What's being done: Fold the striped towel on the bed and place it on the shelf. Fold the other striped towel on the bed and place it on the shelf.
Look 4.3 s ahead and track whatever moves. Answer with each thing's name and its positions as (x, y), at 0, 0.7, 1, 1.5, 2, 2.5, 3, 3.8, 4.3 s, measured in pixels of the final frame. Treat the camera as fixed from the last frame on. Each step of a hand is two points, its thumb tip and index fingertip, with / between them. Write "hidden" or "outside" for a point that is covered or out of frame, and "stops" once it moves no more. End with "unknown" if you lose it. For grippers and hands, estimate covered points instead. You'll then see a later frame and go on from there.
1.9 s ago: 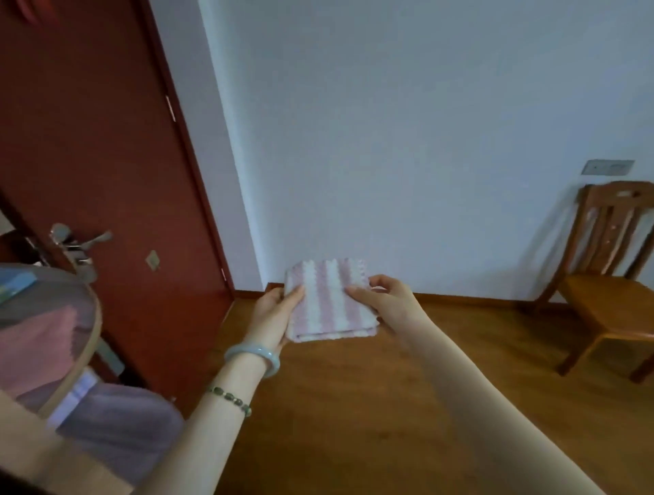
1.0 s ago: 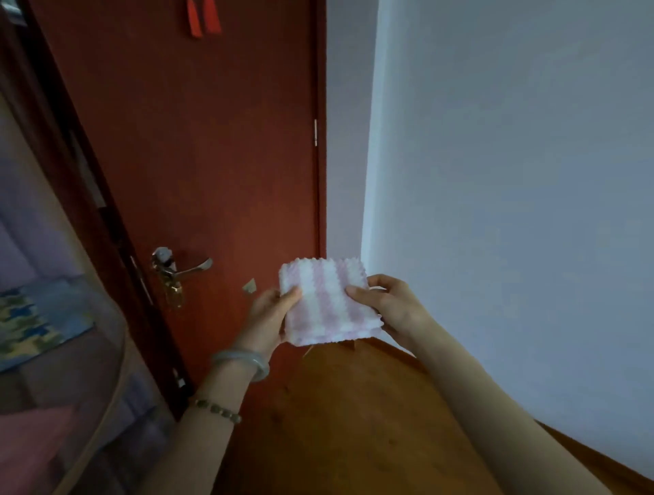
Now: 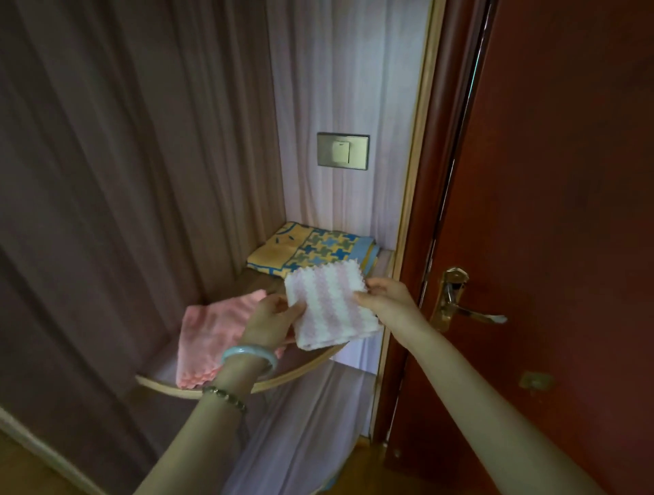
pink and white striped towel: (331, 303) (325, 300) (326, 303) (367, 287) hidden hidden hidden hidden hidden
left hand: (304, 303)/(300, 310) (308, 304)/(300, 288) (314, 321)/(299, 316) (287, 333)/(207, 320) unknown
right hand: (356, 298)/(358, 294) (328, 283)/(321, 265) (332, 310)/(329, 295) (287, 327)/(256, 279) unknown

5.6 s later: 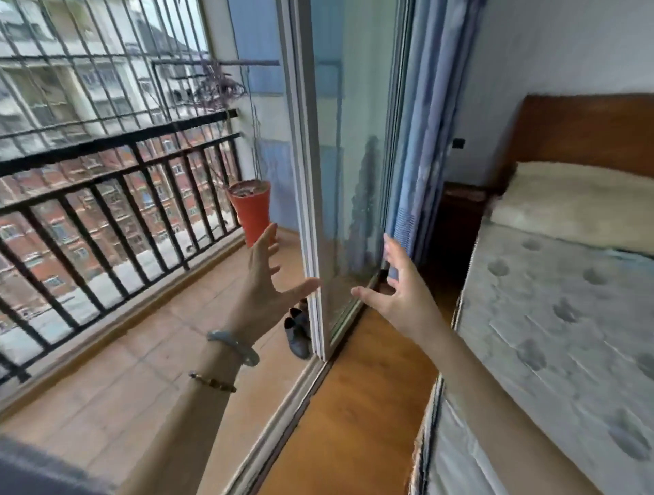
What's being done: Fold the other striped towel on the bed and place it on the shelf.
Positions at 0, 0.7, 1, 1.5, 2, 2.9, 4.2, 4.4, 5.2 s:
left hand: (323, 279)/(278, 221) (401, 181)/(390, 150) (452, 165)/(448, 136) (522, 141)/(528, 119) (595, 160)/(615, 143) outside outside outside outside
right hand: (349, 286)/(384, 230) (431, 189)/(468, 164) (479, 180)/(522, 159) (546, 154)/(591, 143) (625, 171)/outside outside outside outside outside

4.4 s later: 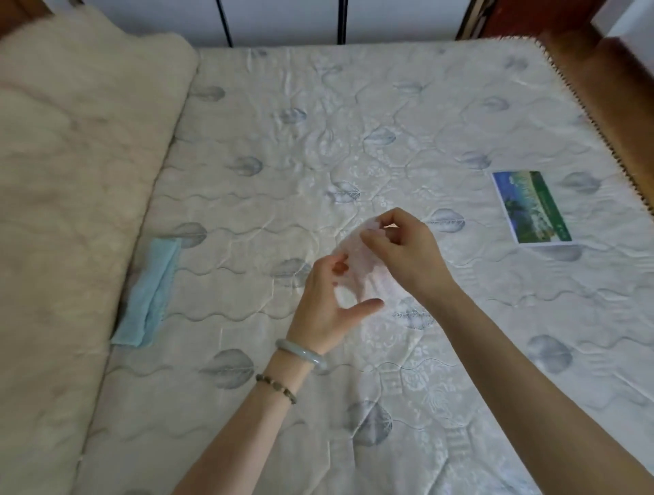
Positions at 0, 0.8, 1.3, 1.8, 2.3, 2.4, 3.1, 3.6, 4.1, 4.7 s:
pink and white striped towel: (363, 263) (318, 338) (332, 399) (333, 477) (330, 462) (327, 455) (328, 448) (334, 448) (335, 446) (296, 474)
left hand: (383, 304)/(347, 257) (216, 327)/(221, 309) (271, 446)/(273, 439) outside (273, 468)/(267, 465) (271, 457)/(265, 457) (326, 470)/(317, 430) (340, 472)/(322, 431) (339, 461)/(320, 425) (296, 455)/(296, 466)
right hand: (365, 230)/(369, 231) (416, 274)/(420, 280) (404, 397)/(408, 386) outside (375, 426)/(380, 434) (370, 418)/(377, 425) (340, 444)/(335, 416) (350, 448)/(347, 419) (370, 435)/(380, 442) (295, 472)/(303, 443)

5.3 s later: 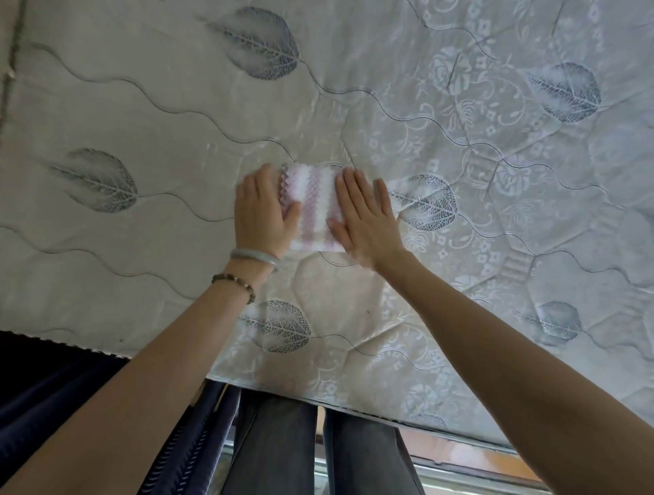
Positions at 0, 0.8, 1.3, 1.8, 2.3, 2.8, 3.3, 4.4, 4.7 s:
pink and white striped towel: (314, 207) (324, 208) (330, 216) (460, 163) hidden hidden hidden hidden hidden
left hand: (297, 203)/(276, 171) (275, 191)/(281, 192) (313, 196)/(302, 206) (450, 200)/(447, 156) unknown
right hand: (332, 220)/(344, 184) (381, 204)/(383, 195) (353, 213)/(359, 227) (541, 140)/(505, 141) unknown

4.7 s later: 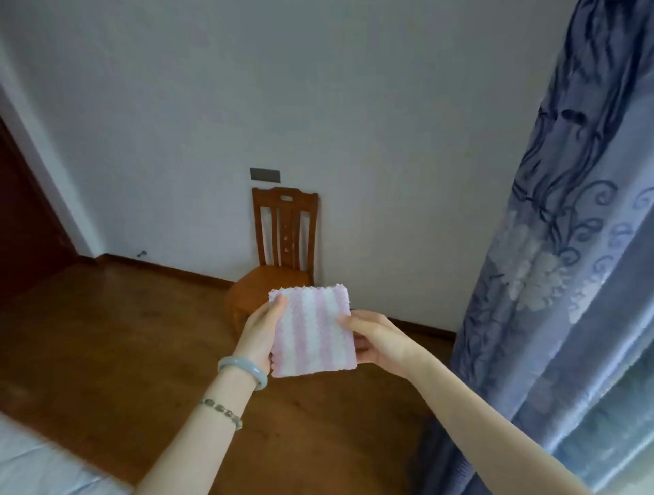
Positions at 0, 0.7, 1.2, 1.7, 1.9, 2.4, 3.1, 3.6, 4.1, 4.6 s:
pink and white striped towel: (312, 331) (239, 235) (128, 189) (80, 169) (60, 158) outside outside outside outside outside
left hand: (287, 298)/(296, 305) (240, 243)/(222, 239) (123, 201)/(104, 193) (69, 179)/(52, 172) (51, 168)/(34, 161) outside outside outside outside outside
right hand: (333, 313)/(327, 315) (249, 228)/(245, 225) (139, 187)/(136, 187) (89, 169)/(86, 172) (70, 159)/(66, 163) (2, 154)/(0, 159) outside outside outside outside

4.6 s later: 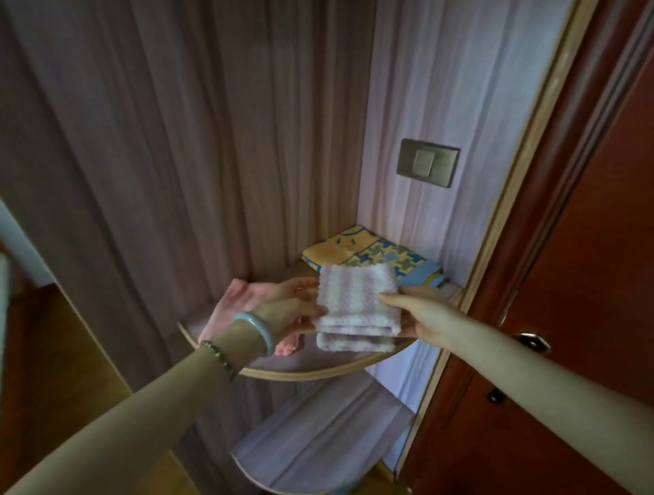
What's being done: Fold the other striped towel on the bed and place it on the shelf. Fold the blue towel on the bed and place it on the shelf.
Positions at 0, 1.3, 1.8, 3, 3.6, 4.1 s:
pink and white striped towel: (358, 299) (373, 318) (373, 318) hidden hidden hidden
left hand: (329, 318)/(330, 291) (351, 286)/(327, 260) (125, 395)/(40, 346) unknown
right hand: (377, 298)/(373, 297) (355, 288)/(352, 258) (145, 413)/(126, 304) unknown

